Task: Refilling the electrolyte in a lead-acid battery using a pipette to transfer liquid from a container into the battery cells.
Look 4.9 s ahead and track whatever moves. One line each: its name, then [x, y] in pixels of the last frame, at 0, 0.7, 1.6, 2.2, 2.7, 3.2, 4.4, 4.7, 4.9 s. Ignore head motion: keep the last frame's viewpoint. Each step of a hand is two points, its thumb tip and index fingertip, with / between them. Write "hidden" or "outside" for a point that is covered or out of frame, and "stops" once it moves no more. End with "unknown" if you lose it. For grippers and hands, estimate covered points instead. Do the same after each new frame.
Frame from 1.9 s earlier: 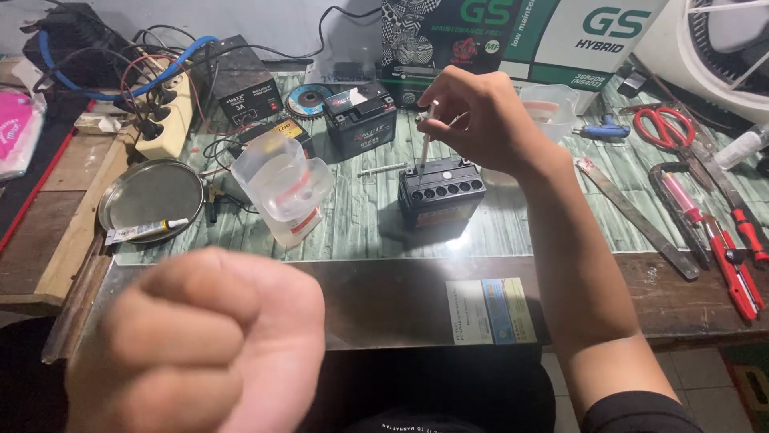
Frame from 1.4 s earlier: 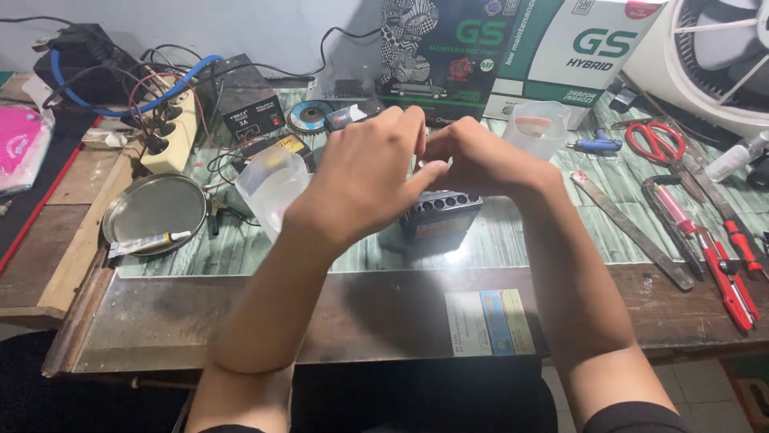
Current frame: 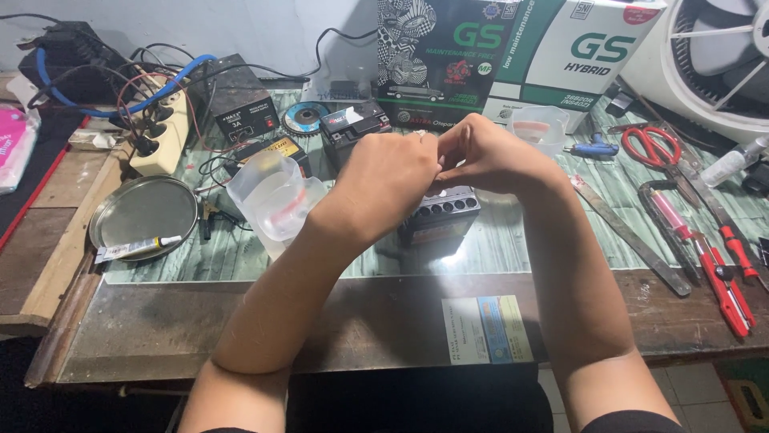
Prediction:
thin clear plastic syringe (pipette): hidden hidden [434, 167] [434, 162] [434, 159] [435, 157] [418, 156] [428, 153] [445, 139]
left hand: [424, 159]/[413, 162] [433, 168]/[410, 165] [417, 161]/[413, 155] [412, 147]/[417, 148] [418, 144]/[417, 143] [418, 143]/[417, 145] [398, 117]/[400, 129] [431, 109]/[434, 99] [436, 117]/[454, 62]
right hand: [420, 190]/[419, 183] [422, 189]/[432, 180] [429, 189]/[428, 181] [427, 193]/[437, 185] [425, 196]/[434, 186] [417, 196]/[446, 189] [417, 185]/[427, 182] [421, 177]/[421, 168] [442, 160]/[438, 138]

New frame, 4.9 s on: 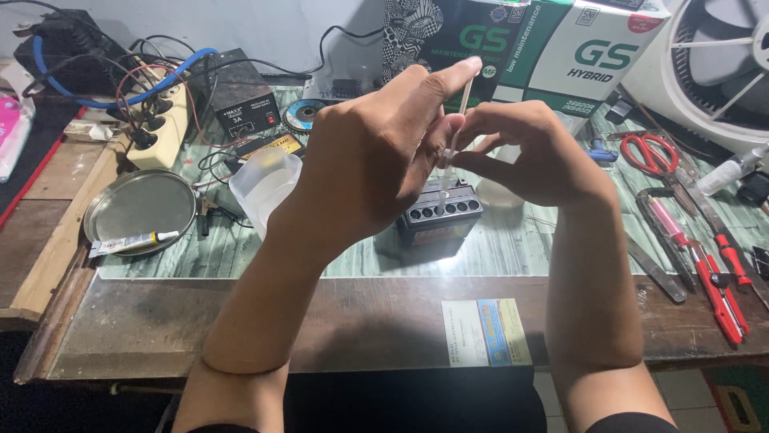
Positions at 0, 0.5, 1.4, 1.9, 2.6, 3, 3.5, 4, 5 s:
thin clear plastic syringe (pipette): [454, 142] [577, 90] [608, 63] [609, 72] [601, 77] [600, 74] [602, 72] [602, 70] [596, 71]
left hand: [447, 119]/[469, 64] [428, 95]/[417, 35] [425, 98]/[407, 49] [425, 104]/[406, 57] [424, 107]/[405, 62] [425, 107]/[405, 62] [424, 107]/[404, 64] [425, 108]/[405, 66] [424, 107]/[404, 72]
right hand: [449, 162]/[446, 141] [591, 71]/outside [629, 43]/outside [614, 53]/outside [593, 69]/[666, 21] [597, 61]/outside [611, 47]/outside [600, 48]/[624, 32] [592, 51]/[616, 31]

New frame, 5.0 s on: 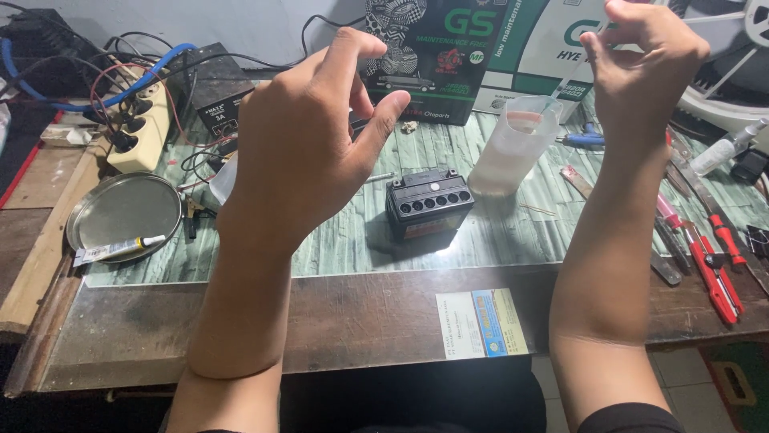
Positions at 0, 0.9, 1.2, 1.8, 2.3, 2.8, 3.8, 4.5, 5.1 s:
thin clear plastic syringe (pipette): [585, 52] [576, 53] [575, 53] [586, 48] [455, 139] [439, 143] [440, 153] [446, 169] [444, 160]
left hand: [403, 97]/[381, 61] [402, 98]/[381, 66] [404, 100]/[382, 68] [413, 109]/[390, 75] [432, 141]/[408, 96] [423, 138]/[396, 94] [429, 143]/[397, 102] [422, 170]/[392, 142] [438, 162]/[428, 151]
right hand: [580, 31]/[604, 9] [572, 30]/[591, 33] [571, 31]/[583, 33] [599, 6]/[611, 7] [431, 118]/[467, 115] [418, 113]/[451, 110] [424, 134]/[454, 128] [432, 159]/[449, 150] [453, 149]/[467, 162]

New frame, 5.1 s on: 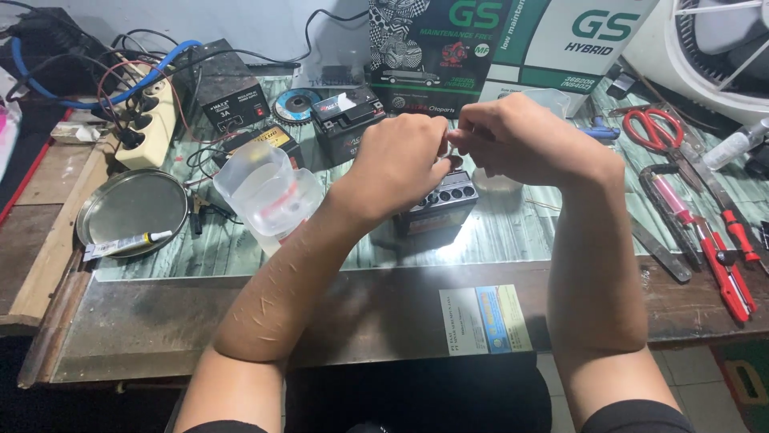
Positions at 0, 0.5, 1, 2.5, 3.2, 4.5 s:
left hand: [442, 156]/[432, 146] [439, 153]/[438, 152] [437, 153]/[437, 161] [430, 148]/[432, 154] [433, 149]/[437, 155] [447, 147]/[437, 158]
right hand: [457, 143]/[471, 157] [443, 147]/[464, 151] [437, 152]/[472, 161] [436, 151]/[474, 151] [438, 143]/[474, 143] [443, 136]/[479, 146]

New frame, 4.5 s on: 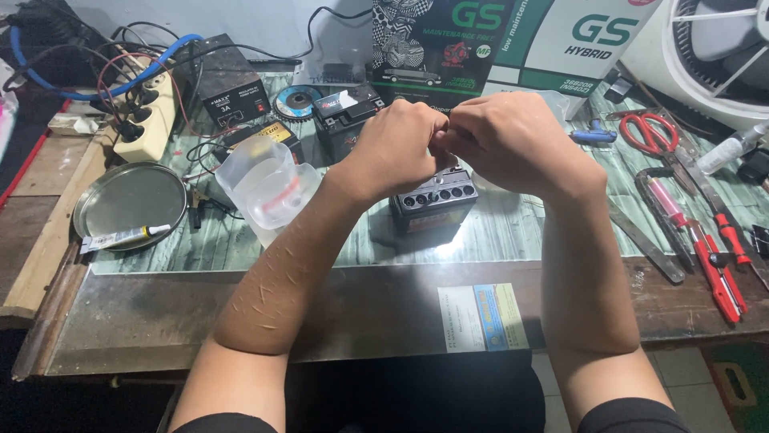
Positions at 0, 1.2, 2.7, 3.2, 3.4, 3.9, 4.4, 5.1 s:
thin clear plastic syringe (pipette): [442, 156] [449, 143] [609, 56] [649, 59] [637, 63] [612, 72] [493, 123] [463, 136]
left hand: [448, 146]/[439, 157] [458, 165]/[438, 159] [467, 106]/[441, 59] [437, 87]/[419, 66] [434, 86]/[415, 65] [432, 84]/[413, 73] [476, 167]/[459, 134] [460, 170]/[440, 159]
right hand: [445, 135]/[480, 146] [458, 117]/[485, 134] [652, 41]/[658, 8] [766, 25]/[660, 60] [718, 22]/[651, 44] [647, 27]/[679, 19] [509, 123]/[483, 77] [468, 123]/[466, 93]

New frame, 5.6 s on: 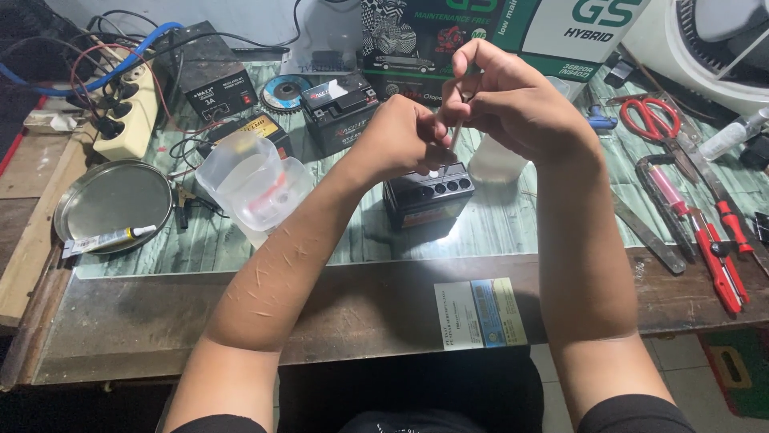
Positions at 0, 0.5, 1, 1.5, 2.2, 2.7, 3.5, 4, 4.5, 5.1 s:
thin clear plastic syringe (pipette): [458, 130] [450, 147] [455, 148] [453, 154] [458, 144] [452, 153] stops
left hand: [448, 160]/[439, 149] [432, 177]/[437, 176] [478, 165]/[468, 88] [445, 126]/[472, 130] [449, 138]/[465, 132] [448, 135]/[471, 131] [453, 127]/[468, 133] stops
right hand: [465, 110]/[460, 79] [460, 115]/[461, 107] [457, 142]/[464, 139] [455, 132]/[458, 125] [457, 141]/[460, 134] [462, 143]/[463, 134] [458, 143]/[469, 126] [452, 133]/[467, 127] [457, 143]/[474, 135] [462, 135]/[475, 130]

